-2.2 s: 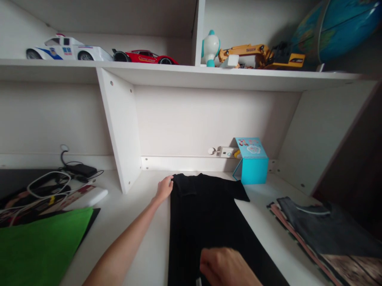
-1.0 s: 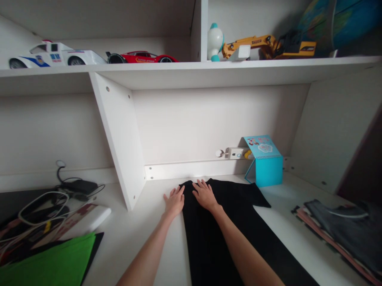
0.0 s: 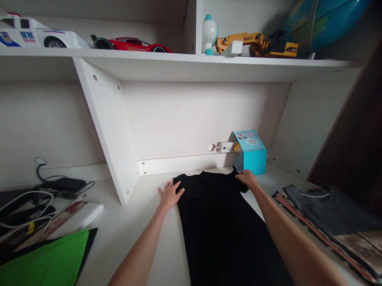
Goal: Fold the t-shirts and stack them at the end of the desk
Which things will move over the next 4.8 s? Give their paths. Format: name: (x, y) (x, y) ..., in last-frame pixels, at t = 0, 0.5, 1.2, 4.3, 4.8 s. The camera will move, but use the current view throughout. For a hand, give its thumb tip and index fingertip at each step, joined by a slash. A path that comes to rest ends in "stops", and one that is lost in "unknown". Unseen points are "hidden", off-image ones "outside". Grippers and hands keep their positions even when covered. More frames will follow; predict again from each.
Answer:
black t-shirt with white lettering: (224, 226) (214, 237) (219, 228) (218, 240) (224, 254)
left hand: (183, 189)/(180, 182) (183, 189)/(181, 182) (184, 190)/(185, 185) (223, 183)/(222, 176) unknown
right hand: (236, 176)/(239, 175) (191, 191)/(194, 185) (222, 184)/(220, 187) unknown

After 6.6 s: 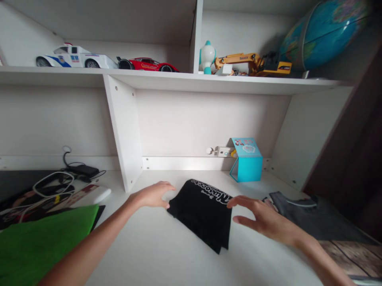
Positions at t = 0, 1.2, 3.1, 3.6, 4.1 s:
black t-shirt with white lettering: (203, 211) (224, 220) (353, 247) (310, 221) (310, 221)
green t-shirt with beer print: (42, 242) (42, 242) (42, 242) (42, 242) (26, 265)
left hand: (172, 205)/(180, 192) (197, 208)/(195, 196) (305, 241)/(283, 208) (128, 206)/(130, 202) (82, 213)/(88, 213)
right hand: (235, 215)/(228, 206) (240, 210)/(241, 204) unknown

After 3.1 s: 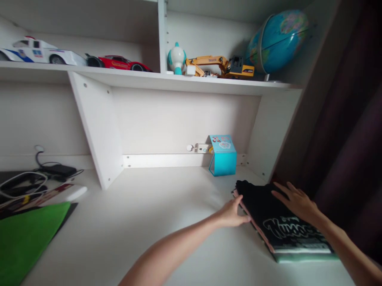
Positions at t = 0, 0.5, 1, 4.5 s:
black t-shirt with white lettering: (281, 222) (261, 205) stops
green t-shirt with beer print: (25, 241) (25, 241) outside (175, 209)
left hand: (251, 222)/(242, 197) (96, 202)/(100, 199) (48, 212)/(55, 212) (157, 178)/(154, 176)

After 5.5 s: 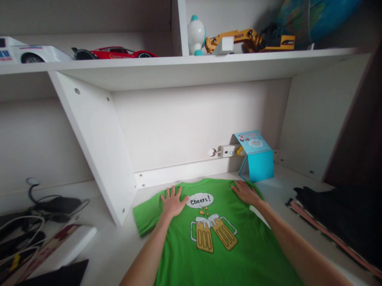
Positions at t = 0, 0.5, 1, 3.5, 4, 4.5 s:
green t-shirt with beer print: (216, 237) (218, 240) (219, 244) (239, 264) (230, 248) (230, 245)
right hand: (233, 189)/(235, 183) (257, 197)/(260, 198) (259, 191)/(261, 191) outside unknown

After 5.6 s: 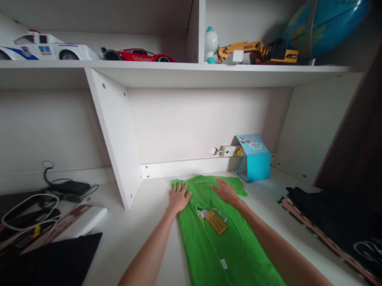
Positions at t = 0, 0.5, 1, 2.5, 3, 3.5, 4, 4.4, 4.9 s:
green t-shirt with beer print: (220, 230) (225, 228) (217, 238) (215, 245) (222, 252) (232, 266) outside (217, 235) (215, 234)
left hand: (192, 192)/(187, 184) (184, 186)/(185, 182) (180, 184)/(181, 181) (209, 193)/(204, 184) (220, 202)/(211, 187) unknown

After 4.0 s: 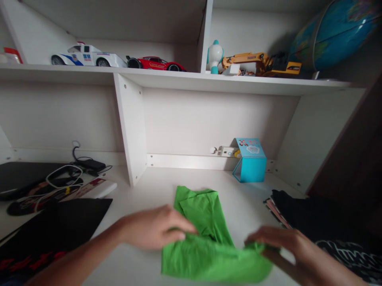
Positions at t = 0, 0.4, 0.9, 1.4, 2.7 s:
green t-shirt with beer print: (206, 238) (201, 218) (200, 217) (210, 180) (211, 221)
left hand: (182, 237)/(193, 238) (184, 189)/(188, 186) (182, 190)/(183, 189) (182, 171)/(191, 161) (190, 210)/(184, 197)
right hand: (250, 225)/(240, 218) (209, 188)/(211, 189) (210, 190)/(211, 188) (232, 200)/(226, 190) (230, 226)/(228, 213)

